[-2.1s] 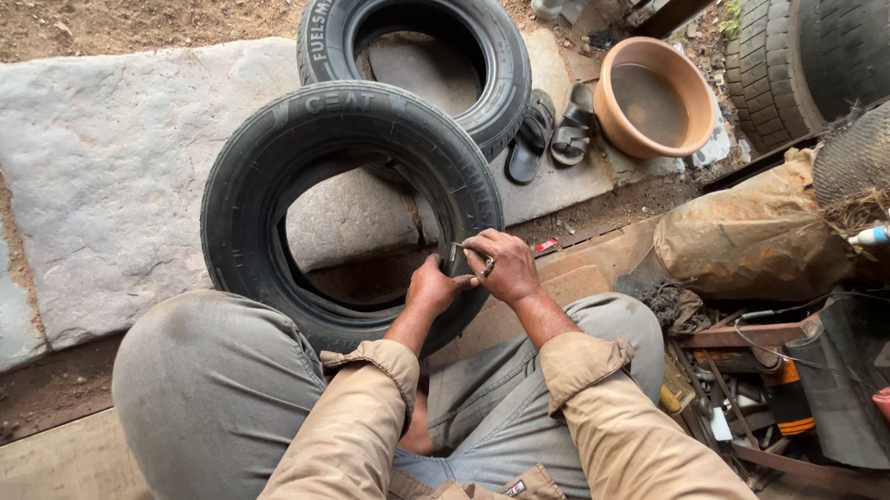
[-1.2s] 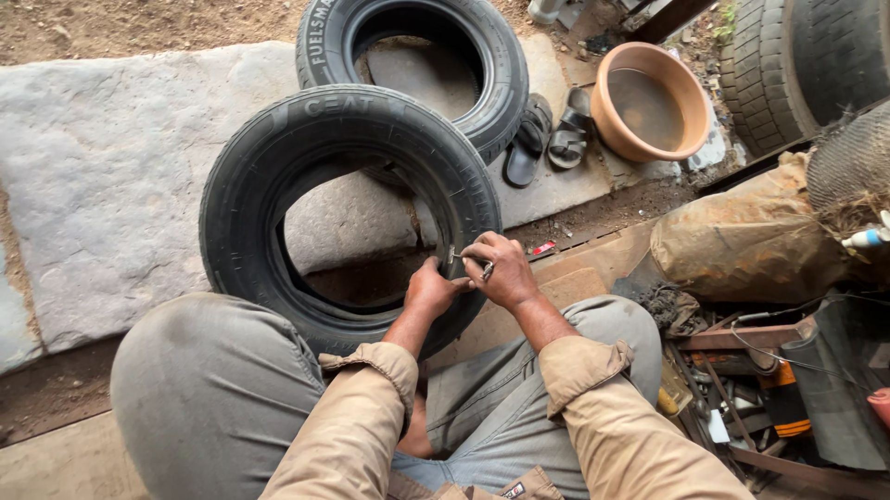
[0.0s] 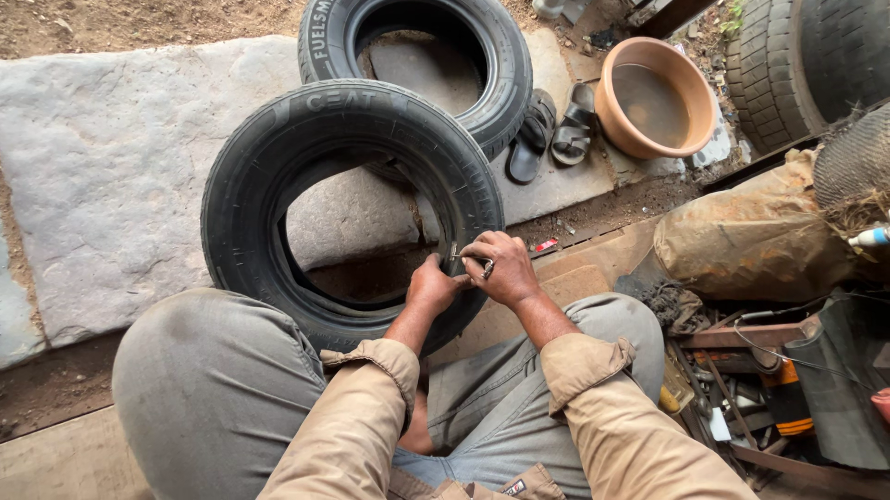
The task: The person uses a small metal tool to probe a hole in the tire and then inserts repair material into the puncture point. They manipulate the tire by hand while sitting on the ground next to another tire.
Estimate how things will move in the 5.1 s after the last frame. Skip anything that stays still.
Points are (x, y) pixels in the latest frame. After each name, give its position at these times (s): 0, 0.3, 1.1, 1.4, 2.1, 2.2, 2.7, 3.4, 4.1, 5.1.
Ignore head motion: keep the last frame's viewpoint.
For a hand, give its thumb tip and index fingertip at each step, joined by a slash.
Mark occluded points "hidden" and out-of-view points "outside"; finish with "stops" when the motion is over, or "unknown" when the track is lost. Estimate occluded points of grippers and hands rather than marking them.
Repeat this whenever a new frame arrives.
small metal probe tool: (484, 265) (484, 261) (483, 262) (483, 264) (482, 255) (485, 252) (486, 247) (486, 246) (501, 236) (483, 257)
left hand: (477, 281)/(442, 261) (476, 280)/(442, 262) (475, 281)/(437, 258) (475, 280)/(434, 255) (476, 280)/(444, 263) (476, 280)/(444, 266) (475, 280)/(443, 264) (475, 279)/(444, 263) (438, 228)/(444, 255) (473, 291)/(445, 267)
right hand: (465, 260)/(465, 256) (464, 258)/(465, 254) (462, 253)/(463, 248) (462, 257)/(465, 254) (467, 254)/(468, 250) (468, 250)/(468, 245) (471, 244)/(473, 238) (470, 244)/(471, 238) (484, 232)/(483, 226) (471, 254)/(471, 250)

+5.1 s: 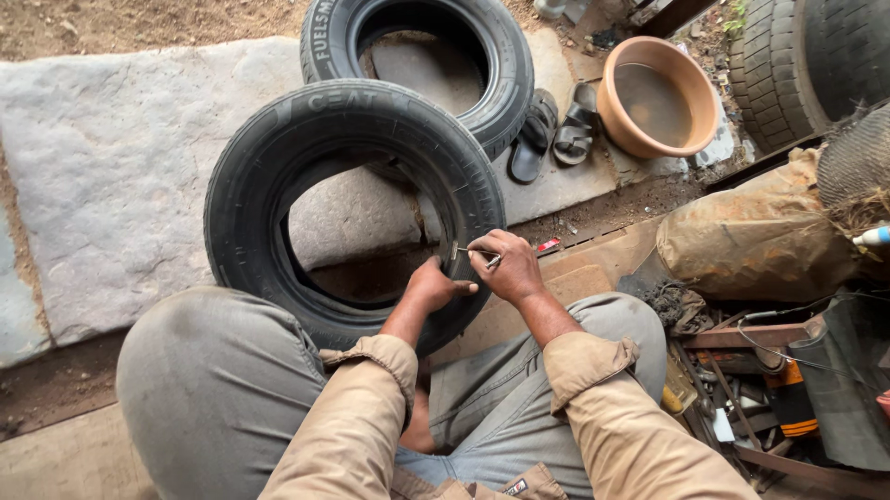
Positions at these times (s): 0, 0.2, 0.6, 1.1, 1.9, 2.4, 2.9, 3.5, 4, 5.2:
small metal probe tool: (485, 256) (485, 258) (485, 267) (483, 267) (483, 268) (498, 239) (538, 223) (494, 252) (482, 254) (482, 264)
left hand: (475, 290)/(448, 266) (477, 291)/(446, 266) (478, 291)/(446, 267) (477, 291)/(445, 267) (476, 290)/(445, 269) (468, 273)/(447, 265) (424, 241)/(421, 234) (441, 246)/(445, 248) (453, 261)/(453, 263) (471, 275)/(453, 266)
right hand: (473, 253)/(473, 249) (472, 256)/(472, 252) (472, 263)/(470, 258) (469, 262)/(469, 256) (468, 265)/(469, 258) (484, 234)/(485, 228) (526, 213)/(520, 207) (480, 249)/(472, 246) (472, 252)/(471, 248) (468, 259)/(467, 253)

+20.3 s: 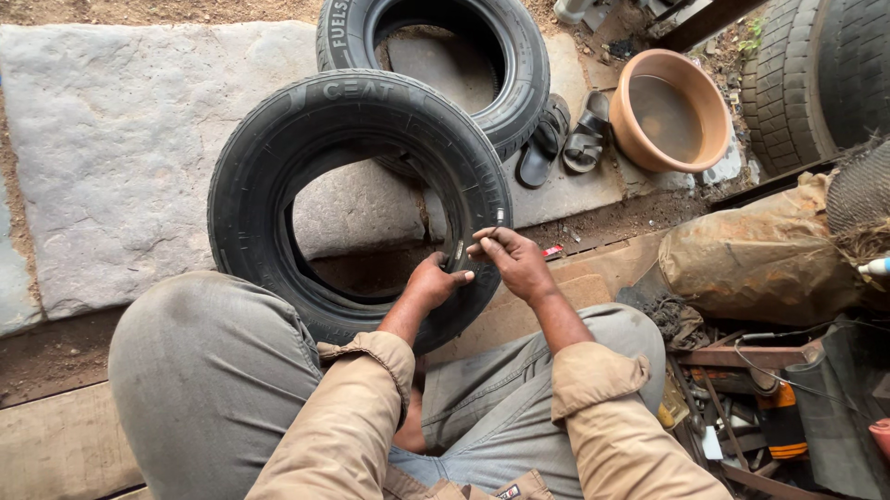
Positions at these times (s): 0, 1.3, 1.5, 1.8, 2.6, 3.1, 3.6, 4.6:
small metal probe tool: (492, 232) (493, 254) (495, 254) (494, 258) (492, 262) stops
right hand: (485, 241)/(476, 235) (473, 249)/(473, 243) (473, 249)/(473, 244) (472, 252)/(473, 247) stops

